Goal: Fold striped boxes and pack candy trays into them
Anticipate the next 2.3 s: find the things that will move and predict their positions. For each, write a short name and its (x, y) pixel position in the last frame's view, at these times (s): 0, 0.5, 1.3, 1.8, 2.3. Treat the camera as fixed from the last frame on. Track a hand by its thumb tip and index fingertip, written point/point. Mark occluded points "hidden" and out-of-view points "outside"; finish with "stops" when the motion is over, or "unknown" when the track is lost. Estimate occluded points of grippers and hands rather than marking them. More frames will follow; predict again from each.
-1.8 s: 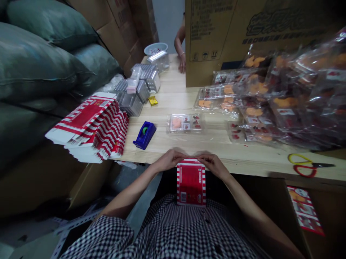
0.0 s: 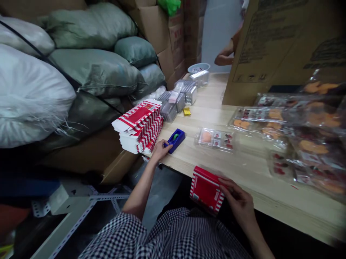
red and white striped box: (207, 191) (204, 192) (204, 187) (206, 183) (218, 165)
right hand: (222, 187)/(220, 182) (223, 190)/(222, 183) (216, 194)/(210, 188) (221, 188)/(218, 182) (276, 195)/(262, 174)

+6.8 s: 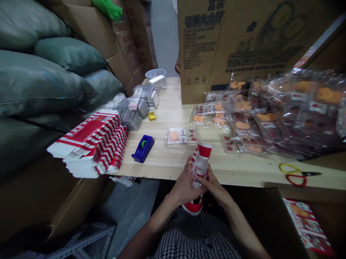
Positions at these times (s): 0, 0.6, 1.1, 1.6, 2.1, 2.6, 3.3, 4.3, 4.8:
red and white striped box: (198, 177) (199, 169) (202, 176) (199, 183) (198, 180) (200, 180) (198, 176) (199, 182) (196, 188)
left hand: (207, 189)/(191, 155) (214, 191)/(190, 156) (194, 163)/(187, 148) (205, 174)/(196, 154) (196, 166)/(194, 158) (193, 168)/(189, 156) (190, 161)/(187, 153) (193, 174)/(192, 163) (188, 171)/(184, 159)
right hand: (198, 174)/(200, 157) (207, 173)/(198, 157) (212, 180)/(201, 172) (208, 167)/(210, 155) (204, 166)/(204, 157) (215, 183)/(209, 163) (214, 181)/(205, 165) (211, 176)/(209, 165) (202, 174)/(204, 169)

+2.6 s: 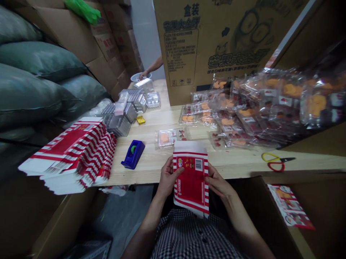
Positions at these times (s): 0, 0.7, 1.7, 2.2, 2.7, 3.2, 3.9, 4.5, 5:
red and white striped box: (191, 178) (190, 174) (191, 181) (188, 187) (191, 180) (189, 182) (184, 189) stops
left hand: (184, 168)/(180, 157) (180, 161)/(177, 153) (184, 174)/(183, 163) (180, 171)/(175, 159) (179, 168)/(174, 152) (175, 164)/(176, 158) (172, 165)/(174, 165) (173, 168)/(173, 164) (175, 166)/(178, 162)
right hand: (205, 179)/(199, 161) (204, 177)/(195, 163) (201, 174)/(199, 163) (194, 173)/(195, 167) (200, 172)/(206, 153) (200, 163)/(198, 157) (192, 165)/(192, 163) (193, 168)/(192, 162) (190, 166)/(188, 161)

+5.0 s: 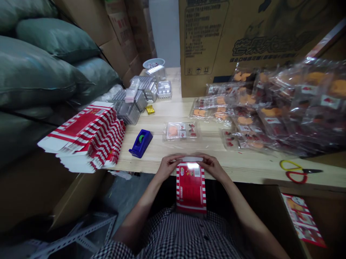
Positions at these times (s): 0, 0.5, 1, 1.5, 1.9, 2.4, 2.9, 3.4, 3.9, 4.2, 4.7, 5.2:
left hand: (182, 161)/(185, 157) (184, 161)/(187, 156) (181, 162)/(186, 161) (185, 163)/(188, 160) (185, 163)/(189, 160) (185, 164)/(187, 162) (184, 161)/(186, 161) (185, 161)/(187, 160) (198, 162)/(196, 164) (198, 162)/(197, 164) (197, 166)/(199, 169) (183, 172)/(185, 164)
right hand: (198, 163)/(196, 158) (197, 161)/(192, 157) (200, 162)/(193, 161) (199, 162)/(196, 158) (200, 163)/(198, 158) (202, 164)/(197, 162) (199, 162)/(197, 161) (200, 161)/(197, 160) (200, 163)/(199, 161) (207, 166)/(202, 161) (206, 166)/(202, 163) (204, 168)/(201, 166)

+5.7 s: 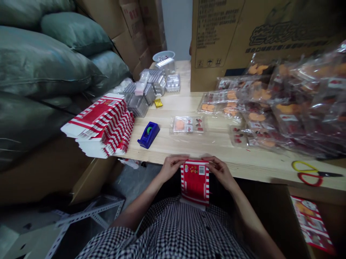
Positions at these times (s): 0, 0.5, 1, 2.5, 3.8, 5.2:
red and white striped box: (195, 182) (199, 164) (197, 179) (201, 174) (196, 172) (184, 164)
left hand: (186, 160)/(189, 158) (191, 148)/(194, 143) (191, 151)/(193, 141) (189, 163)/(194, 156) (189, 147)/(190, 143) (139, 143)/(138, 148)
right hand: (208, 164)/(205, 160) (217, 155)/(215, 150) (213, 152)/(208, 150) (212, 165)/(209, 155) (210, 150)/(209, 146) (205, 154)/(204, 147)

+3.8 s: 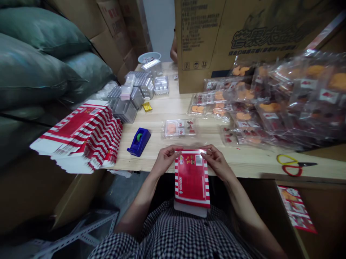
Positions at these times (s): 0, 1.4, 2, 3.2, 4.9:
red and white striped box: (191, 180) (175, 175) (178, 173) (191, 158) (193, 160)
clear plastic candy tray: (180, 128) (180, 128) (180, 128) (180, 128) (193, 134)
left hand: (182, 153)/(183, 149) (128, 154)/(128, 158) (177, 159)/(164, 145) (185, 169)/(191, 165) unknown
right hand: (203, 155)/(201, 151) (199, 160)/(197, 153) (193, 172)/(184, 165) (208, 160)/(217, 140) (195, 156)/(202, 139)

